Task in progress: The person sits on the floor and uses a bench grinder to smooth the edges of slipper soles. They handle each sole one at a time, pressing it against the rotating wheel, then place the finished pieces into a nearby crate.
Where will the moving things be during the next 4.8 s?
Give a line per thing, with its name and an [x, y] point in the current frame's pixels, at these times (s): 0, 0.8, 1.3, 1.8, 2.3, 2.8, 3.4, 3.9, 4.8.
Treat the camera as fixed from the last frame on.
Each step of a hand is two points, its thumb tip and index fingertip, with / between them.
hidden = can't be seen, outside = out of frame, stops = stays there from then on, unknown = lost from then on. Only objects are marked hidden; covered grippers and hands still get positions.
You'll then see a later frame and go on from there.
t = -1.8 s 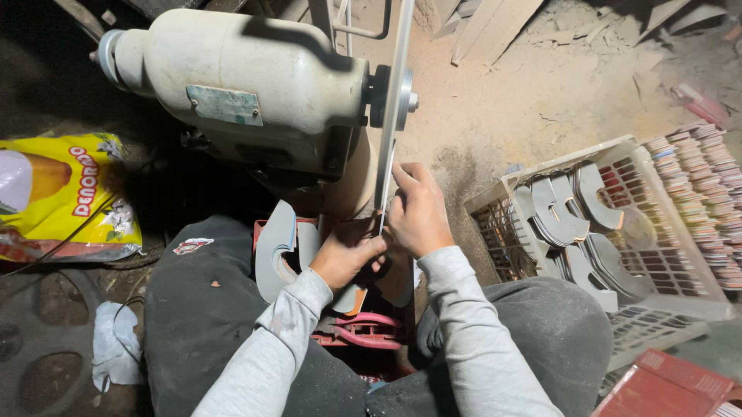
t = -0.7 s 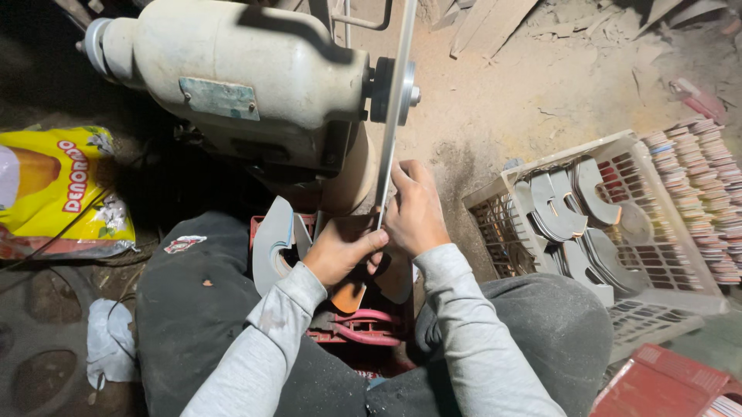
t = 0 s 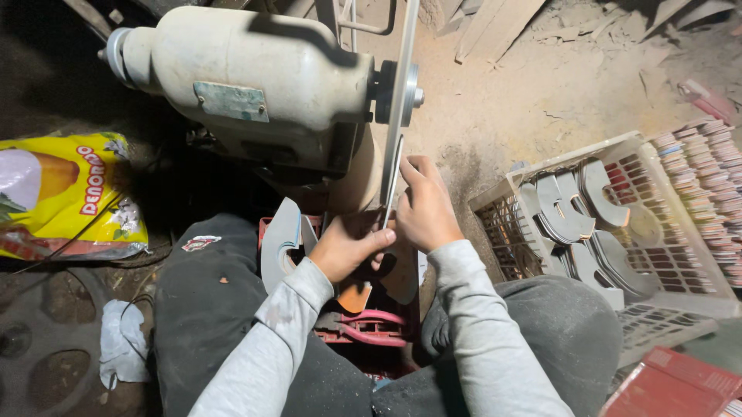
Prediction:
grey curved sole piece: [392, 188] [401, 232] [398, 243] [413, 250] [384, 205] [382, 225] [381, 210] [390, 229] [372, 226]
left hand: [393, 234]/[392, 229] [392, 283]/[387, 255] [395, 295]/[390, 270] [391, 306]/[382, 225] [404, 236]/[399, 211] [400, 257]/[398, 232] [397, 235]/[399, 216] [396, 282]/[379, 241] [394, 256]/[397, 217]
right hand: [409, 193]/[397, 159] [422, 239]/[408, 219] [407, 253]/[399, 222] [438, 256]/[432, 233] [417, 188]/[396, 158] [415, 210]/[394, 184] [411, 182]/[394, 161] [415, 227]/[399, 222] [400, 199]/[393, 191]

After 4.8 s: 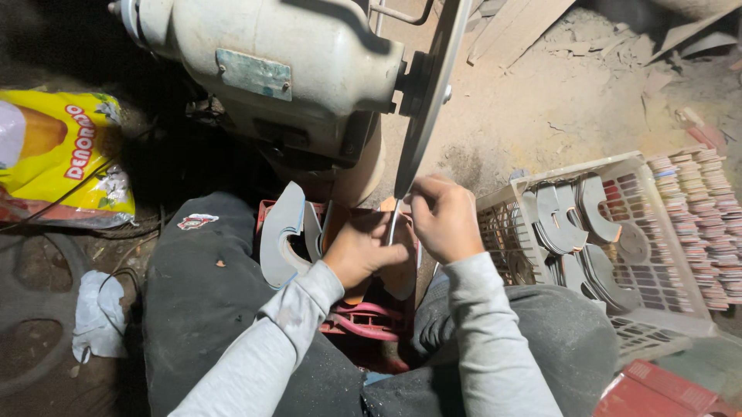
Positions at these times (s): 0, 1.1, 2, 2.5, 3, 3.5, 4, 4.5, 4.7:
grey curved sole piece: [393, 220] [391, 215] [430, 257] [419, 257] stops
grey curved sole piece: [313, 232] [313, 232] [313, 232] [313, 232] [318, 256] [402, 279] [380, 262] [413, 201] [408, 180]
left hand: [407, 252]/[411, 214] [408, 247]/[412, 220] [411, 305]/[398, 277] [338, 226]/[333, 213] [310, 212]/[303, 203] [354, 305]/[371, 253] [390, 269]/[377, 289] [407, 255]/[407, 229] [407, 234]/[415, 224]
right hand: [419, 196]/[411, 186] [423, 194]/[410, 182] [443, 236]/[440, 240] [420, 226]/[423, 218] [326, 279]/[329, 245] [433, 257]/[427, 264] [403, 278]/[400, 264] [428, 195]/[425, 178] [426, 183]/[421, 149]

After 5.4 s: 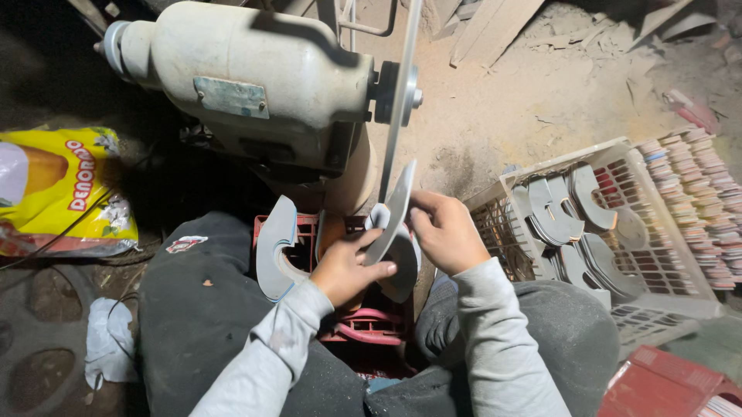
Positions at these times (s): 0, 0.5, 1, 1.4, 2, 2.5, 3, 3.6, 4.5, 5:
grey curved sole piece: [395, 213] [395, 168] [398, 197] [382, 178] [381, 202] [383, 221] [391, 177] [410, 234] [425, 247] [417, 211]
left hand: [392, 269]/[387, 233] [391, 242]/[391, 233] [389, 264]/[386, 240] [386, 243]/[384, 236] [384, 261]/[389, 232] [382, 277]/[378, 237] [393, 222]/[392, 219] [393, 281]/[384, 244] [432, 327]/[418, 285] [406, 265]/[402, 236]
right hand: [416, 212]/[401, 200] [401, 191]/[389, 162] [413, 208]/[403, 196] [399, 197]/[389, 174] [403, 207]/[391, 178] [402, 232]/[394, 219] [404, 191]/[394, 157] [423, 243]/[403, 227] [433, 260]/[428, 234] [431, 188]/[419, 186]

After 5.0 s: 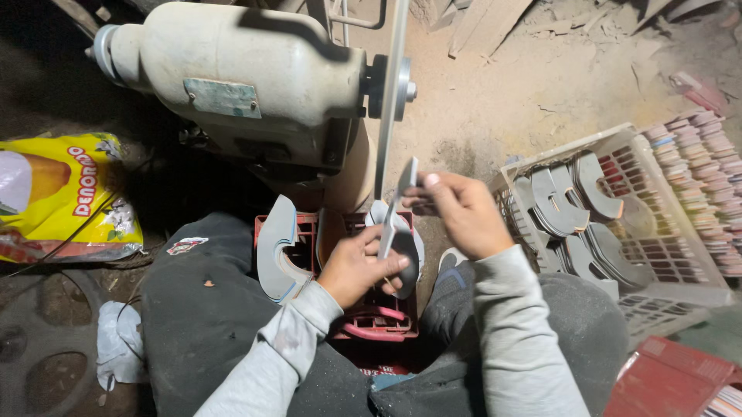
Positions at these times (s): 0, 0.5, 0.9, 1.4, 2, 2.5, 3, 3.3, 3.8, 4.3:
grey curved sole piece: [397, 208] [384, 186] [383, 218] [379, 204] [380, 213] [380, 219] [377, 213] [378, 218] [393, 232] [413, 200]
left hand: [402, 262]/[399, 232] [393, 234]/[396, 213] [396, 268]/[383, 226] [390, 234]/[393, 223] [396, 241]/[398, 230] [391, 266]/[377, 217] [391, 236]/[394, 231] [393, 240]/[399, 233] [379, 272]/[367, 223] [413, 269]/[385, 218]
right hand: [425, 182]/[413, 180] [411, 190]/[390, 157] [419, 214]/[397, 202] [404, 184]/[386, 153] [409, 193]/[389, 171] [416, 221]/[400, 215] [402, 188]/[385, 164] [407, 192]/[389, 172] [424, 204]/[410, 190] [413, 218]/[430, 211]

